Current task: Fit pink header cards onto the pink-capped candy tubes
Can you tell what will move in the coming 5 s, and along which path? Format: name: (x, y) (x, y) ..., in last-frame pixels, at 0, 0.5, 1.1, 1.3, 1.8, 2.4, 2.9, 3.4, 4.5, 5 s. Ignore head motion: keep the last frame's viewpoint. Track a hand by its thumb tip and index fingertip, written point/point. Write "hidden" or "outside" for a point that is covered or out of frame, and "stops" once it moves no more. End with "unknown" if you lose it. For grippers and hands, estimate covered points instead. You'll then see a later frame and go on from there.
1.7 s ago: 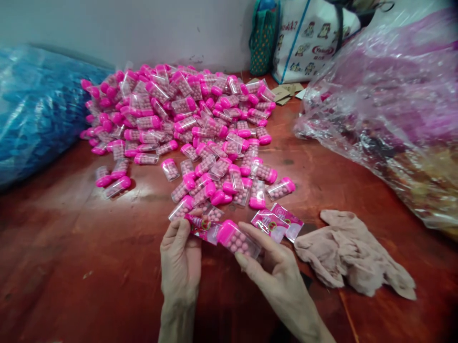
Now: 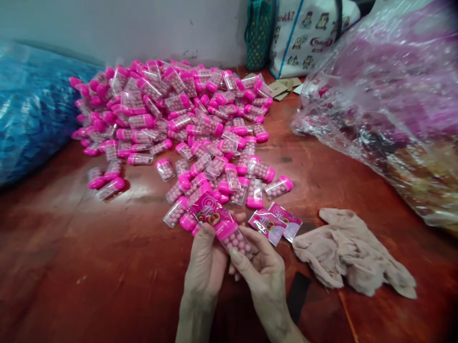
pink-capped candy tube: (234, 240) (235, 240) (238, 240) (240, 237) (235, 236) (229, 239) (231, 244) (227, 243) (230, 248) (232, 252)
pink printed label sleeve: (213, 214) (213, 215) (222, 211) (226, 211) (220, 210) (214, 218) (216, 220) (212, 222) (211, 224) (219, 229)
left hand: (210, 218)/(229, 217) (216, 220)/(229, 215) (230, 224)/(238, 217) (234, 227)/(245, 222) (221, 228)/(234, 224) (226, 224)/(230, 219) (227, 230)/(236, 224) (221, 227)/(232, 225) (205, 229)/(224, 223) (228, 239)/(238, 246)
right hand: (233, 250)/(236, 229) (234, 253)/(237, 230) (233, 251)/(238, 234) (237, 248)/(242, 239) (231, 246)/(234, 239) (223, 251)/(227, 245) (224, 255)/(226, 248) (224, 255)/(221, 246) (227, 256)/(225, 244) (231, 258)/(227, 235)

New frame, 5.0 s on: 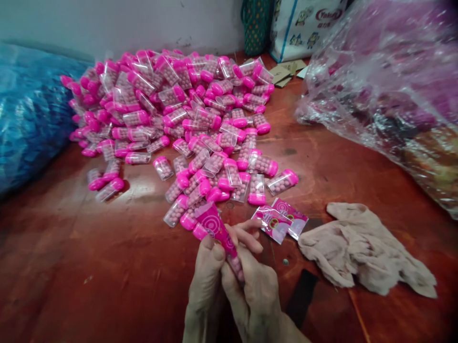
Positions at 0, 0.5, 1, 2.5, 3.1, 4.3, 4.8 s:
pink-capped candy tube: (233, 255) (224, 250) (228, 251) (233, 250) (236, 246) (235, 241) (234, 241)
pink printed label sleeve: (218, 231) (224, 217) (232, 217) (233, 217) (231, 217) (214, 219) (217, 223)
left hand: (228, 242)/(239, 248) (218, 224)/(232, 229) (225, 223)/(227, 263) (227, 223)/(240, 265) (229, 226)/(242, 247) (213, 223)/(230, 222) (213, 223)/(233, 220)
right hand: (232, 261)/(227, 237) (232, 257)/(230, 234) (245, 243)/(234, 238) (249, 232)/(243, 237) (251, 234)/(245, 233) (237, 248)/(230, 249) (239, 248)/(231, 244)

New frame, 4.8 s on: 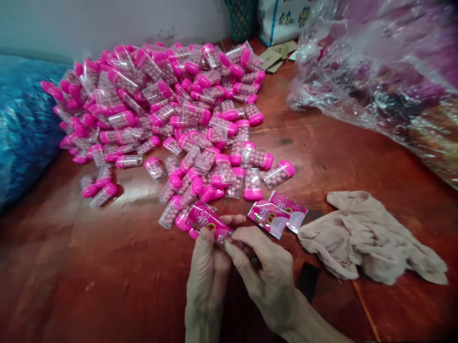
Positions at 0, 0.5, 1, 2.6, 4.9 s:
pink printed label sleeve: (209, 223) (207, 220) (208, 213) (206, 218) hidden
left hand: (206, 223)/(226, 219) (216, 224)/(227, 219) (217, 223)/(228, 217) (204, 225)/(224, 214) (229, 269)/(233, 257)

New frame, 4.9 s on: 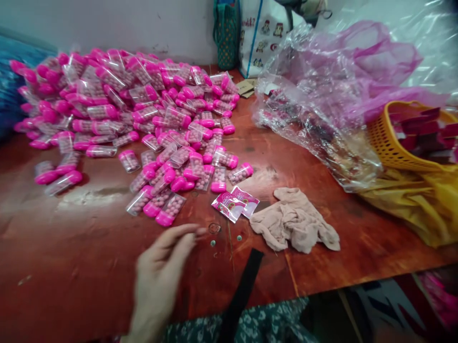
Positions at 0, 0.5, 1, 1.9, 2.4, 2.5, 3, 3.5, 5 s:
left hand: (187, 239)/(192, 231) (284, 228)/(288, 224) (276, 229)/(284, 220) (221, 211)/(216, 194) (223, 211)/(225, 199) (223, 209)/(221, 195) (228, 207)/(224, 202) (229, 208)/(224, 203) (222, 209)/(210, 196)

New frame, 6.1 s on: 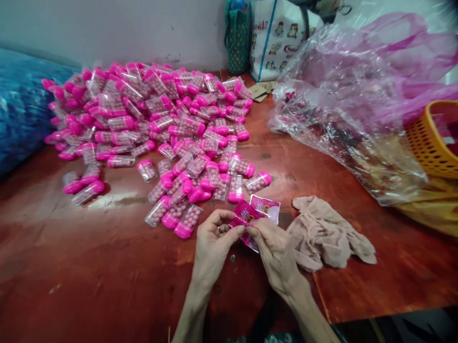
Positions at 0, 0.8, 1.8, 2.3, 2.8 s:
pink printed label sleeve: (247, 219) (240, 225) (222, 234) (206, 235) (197, 242)
left hand: (243, 226)/(236, 221) (236, 228)/(242, 227) (207, 232)/(206, 237) (190, 232)/(189, 234) (175, 238)/(172, 240)
right hand: (250, 227)/(245, 239) (246, 233)/(246, 232) (240, 232)/(235, 250) (224, 239)/(222, 228) (236, 233)/(224, 227)

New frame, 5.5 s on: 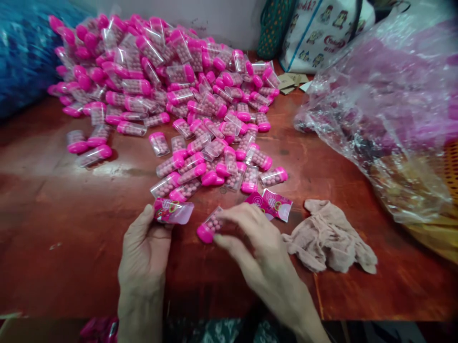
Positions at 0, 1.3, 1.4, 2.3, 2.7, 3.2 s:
pink printed label sleeve: hidden (192, 221) (192, 221) (198, 213) (210, 218) (203, 211)
pink-capped candy tube: hidden (225, 228) (226, 228) (231, 223) (238, 222) (236, 224)

